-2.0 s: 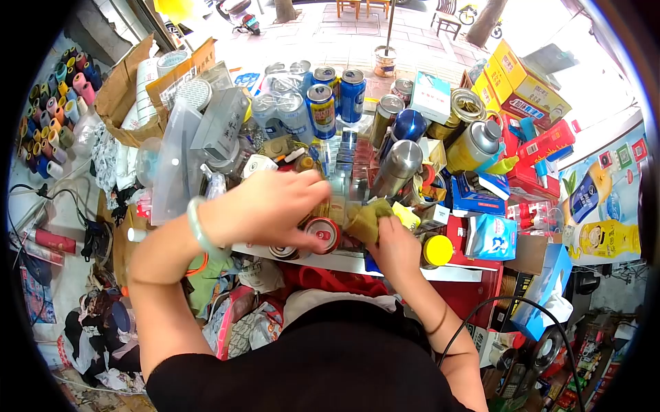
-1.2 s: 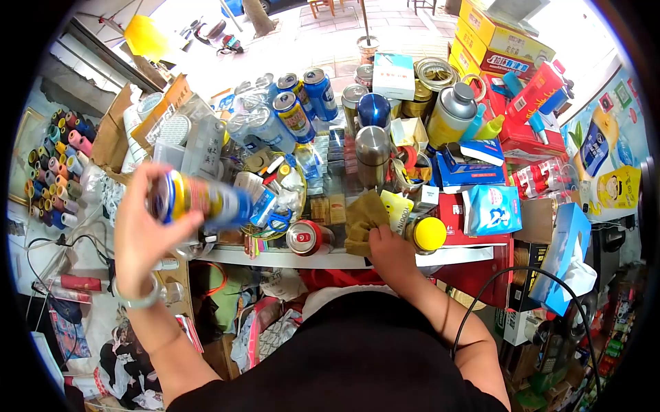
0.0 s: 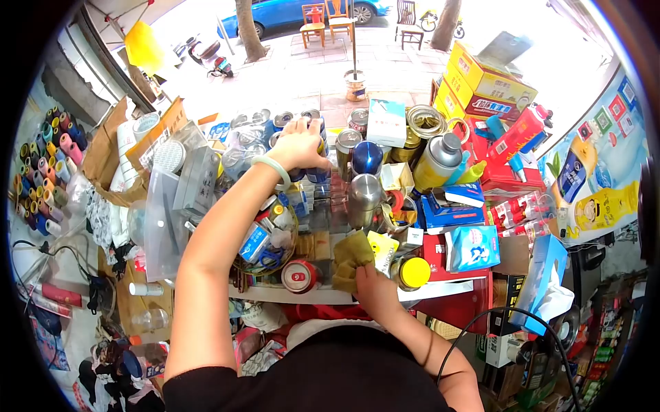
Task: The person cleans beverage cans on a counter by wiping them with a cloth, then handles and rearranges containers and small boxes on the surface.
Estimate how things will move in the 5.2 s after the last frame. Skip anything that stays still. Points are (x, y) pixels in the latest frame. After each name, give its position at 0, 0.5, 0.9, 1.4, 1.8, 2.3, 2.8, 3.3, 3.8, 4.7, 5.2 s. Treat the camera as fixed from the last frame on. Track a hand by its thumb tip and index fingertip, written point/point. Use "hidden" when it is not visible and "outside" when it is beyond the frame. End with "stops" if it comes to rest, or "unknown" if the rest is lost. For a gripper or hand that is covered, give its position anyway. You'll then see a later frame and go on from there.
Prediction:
olive-yellow cleaning cloth: (351, 260) (351, 260) (346, 273) (330, 260) (347, 234) (355, 261) stops
small teal and white box: (386, 123) (393, 114) (365, 100) (337, 214) (300, 265) (242, 234) (222, 253) (202, 265) (196, 267) (232, 210) (229, 212)
round metal ashtray: (425, 121) (425, 121) (425, 121) (425, 121) (425, 121) (425, 121) (411, 119) (403, 92) (233, 210) hidden hidden
stainless steel thermos: (364, 200) (364, 200) (364, 200) (364, 200) (364, 200) (364, 200) (364, 200) (364, 200) (364, 200) (354, 206) (337, 200)
left hand: (326, 161)/(316, 120) (417, 145)/(374, 99) (379, 136)/(331, 88) (342, 281)/(288, 213) (300, 304)/(249, 243) (257, 258)/(209, 229) (240, 275)/(192, 252) (219, 287)/(170, 269) (214, 287)/(164, 273) (252, 232)/(203, 213) (247, 240)/(201, 219)
right hand: (358, 289)/(364, 277) (360, 283)/(362, 279) (355, 292)/(359, 281) (338, 272)/(334, 246) (354, 242)/(356, 228) (352, 242)/(357, 228) (414, 127)/(427, 116) (413, 102)/(419, 101) (253, 213)/(254, 213) (351, 196)/(363, 169) (340, 212)/(328, 175)

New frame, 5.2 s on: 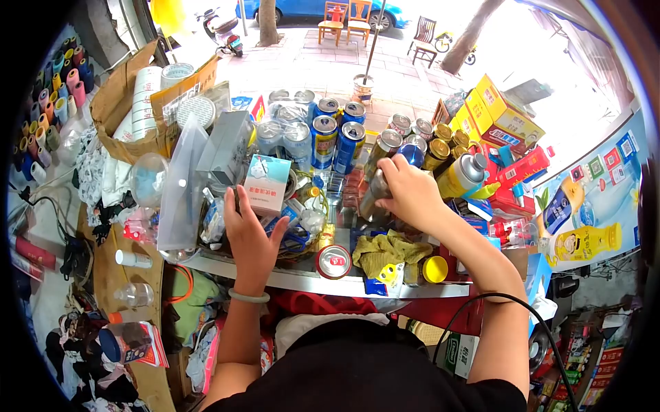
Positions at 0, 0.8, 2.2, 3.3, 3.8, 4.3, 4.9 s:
olive-yellow cleaning cloth: (388, 251) (388, 251) (388, 251) (422, 225) (439, 228) (468, 193) (441, 260)
stainless steel thermos: (376, 193) (326, 158) stops
dark blue thermos: (409, 156) (409, 156) (345, 185) (397, 189) stops
gold beer can with silver top: (383, 148) (383, 148) (383, 148) (391, 153) (391, 149) (459, 161) (444, 205)
left hand: (286, 217)/(239, 185) (302, 274)/(280, 243) (413, 400)/(419, 392) (389, 160)/(381, 126) (393, 153)/(385, 121) (475, 162)/(454, 128) (459, 203)/(438, 161)
right hand: (384, 203)/(383, 167) (333, 159)/(337, 120) (367, 184)/(384, 166) (455, 209)/(435, 203) (466, 214)/(452, 195) (448, 210)/(445, 196) (473, 201)/(443, 185)

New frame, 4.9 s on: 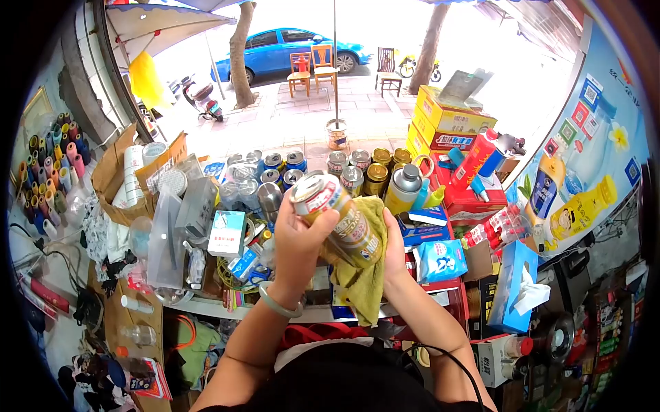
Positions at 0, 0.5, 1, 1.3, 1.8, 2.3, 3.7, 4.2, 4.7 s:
olive-yellow cleaning cloth: (363, 270) (364, 199) (358, 225) (346, 221) (361, 304) (368, 287) (358, 268) (357, 268) (351, 268)
gold beer can with silver top: (336, 218) (349, 245) (355, 263) (370, 261) (359, 243) (351, 254) (321, 205) (320, 195) (320, 195)
left hand: (334, 213)/(318, 183) (368, 264)/(339, 223) (372, 288)/(361, 238) (380, 286)/(355, 237) (372, 278)/(330, 200) (353, 269)/(359, 226) (319, 205)/(322, 179) (324, 226)/(315, 200) (280, 303)/(291, 278)
right hand: (385, 209)/(348, 203) (389, 219)/(359, 207) (378, 255)/(359, 240) (391, 235)/(356, 231) (371, 229)/(342, 227) (380, 223)/(349, 226) (378, 240)/(353, 239) (375, 242)/(348, 246) (363, 240)/(339, 247)

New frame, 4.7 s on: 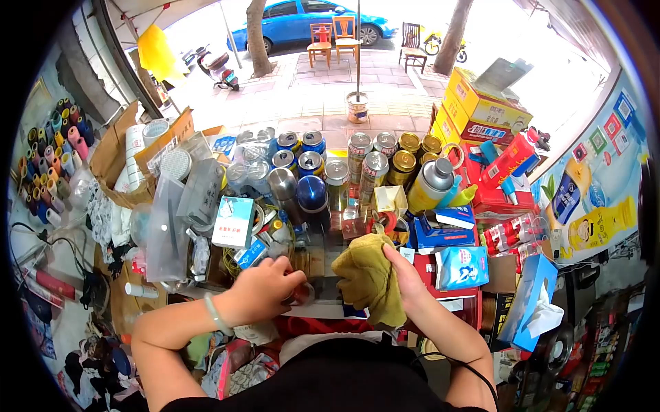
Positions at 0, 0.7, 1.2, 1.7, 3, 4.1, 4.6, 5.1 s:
olive-yellow cleaning cloth: (369, 278) (374, 279) (370, 273) hidden (364, 268) hidden (355, 270) (360, 271)
red soda can: (300, 293) (338, 126) (337, 140) (342, 151) (336, 150) (342, 147) (336, 143) (336, 143)
left hand: (288, 306)/(301, 282) (331, 135)/(344, 107) (331, 151)/(342, 126) (343, 163)/(344, 139) (332, 161)/(338, 131) (340, 160)/(337, 134) (337, 192)/(344, 170) (341, 179)/(350, 156)

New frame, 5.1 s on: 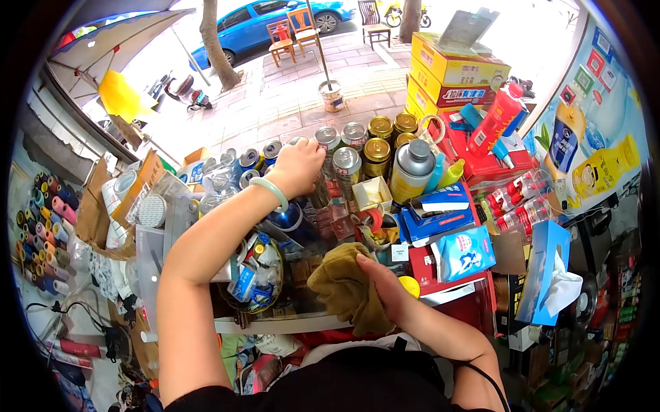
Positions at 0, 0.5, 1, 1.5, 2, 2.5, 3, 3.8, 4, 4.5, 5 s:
olive-yellow cleaning cloth: (346, 286) (349, 290) (346, 293) (343, 272) (344, 334) (334, 295) (320, 296) (318, 262) (341, 338) (356, 310) (349, 302)
gold beer can with silver top: (346, 169) (348, 168) (321, 172) (310, 301) (312, 311) (322, 305) (320, 314) (325, 299) (306, 309) (327, 309) (320, 184)
left hand: (312, 187)/(315, 160) (340, 184)/(348, 151) (303, 187)/(303, 145) (329, 323)/(292, 292) (346, 335)/(281, 292) (345, 323)/(301, 296) (343, 334)/(315, 299) (348, 323)/(307, 295) (329, 328)/(280, 305) (325, 350)/(301, 314) (334, 204)/(318, 156)
right hand: (357, 257)/(331, 265) (363, 258)/(332, 268) (367, 262)/(336, 264) (354, 277)/(328, 257) (331, 272)/(307, 274) (343, 287)/(322, 277) (324, 315)/(317, 300) (352, 273)/(317, 272) (341, 283)/(310, 279) (352, 256)/(321, 264) (359, 264)/(332, 270)

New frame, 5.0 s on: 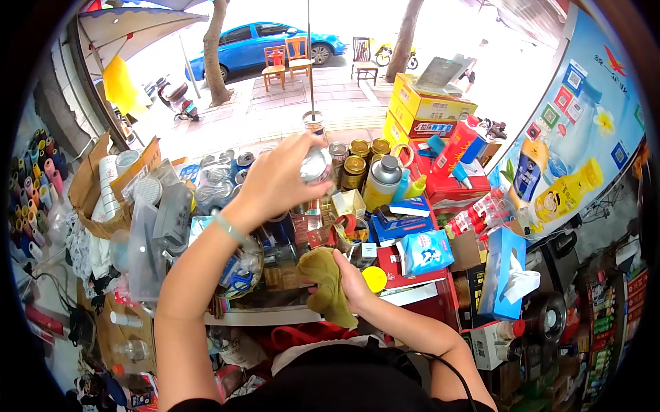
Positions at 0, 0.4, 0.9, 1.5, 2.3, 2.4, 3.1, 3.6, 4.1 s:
olive-yellow cleaning cloth: (325, 285) (331, 287) (327, 284) (327, 279) (330, 275) (330, 276) (329, 277) (313, 309) (307, 301)
gold beer can with silver top: (317, 169) (325, 168) (322, 191) (322, 188) (319, 183) stops
gold beer can with silver top: (314, 160) (314, 160) (314, 160) (314, 160) (318, 149) (319, 149) (309, 106) (298, 245) (300, 266)
left hand: (327, 182)/(320, 146) (332, 173)/(329, 145) (316, 196)/(330, 173) (318, 191)/(327, 168) (319, 164)/(311, 152) (319, 163)/(311, 153) (312, 109)/(298, 75) (323, 273)/(282, 219) (319, 281)/(283, 247)
right hand: (335, 251)/(311, 257) (341, 256)/(315, 264) (342, 250)/(313, 258) (342, 247)/(313, 254) (343, 247)/(318, 252) (344, 248)/(319, 252) (349, 238)/(320, 243) (311, 246)/(287, 251) (309, 258)/(296, 250)

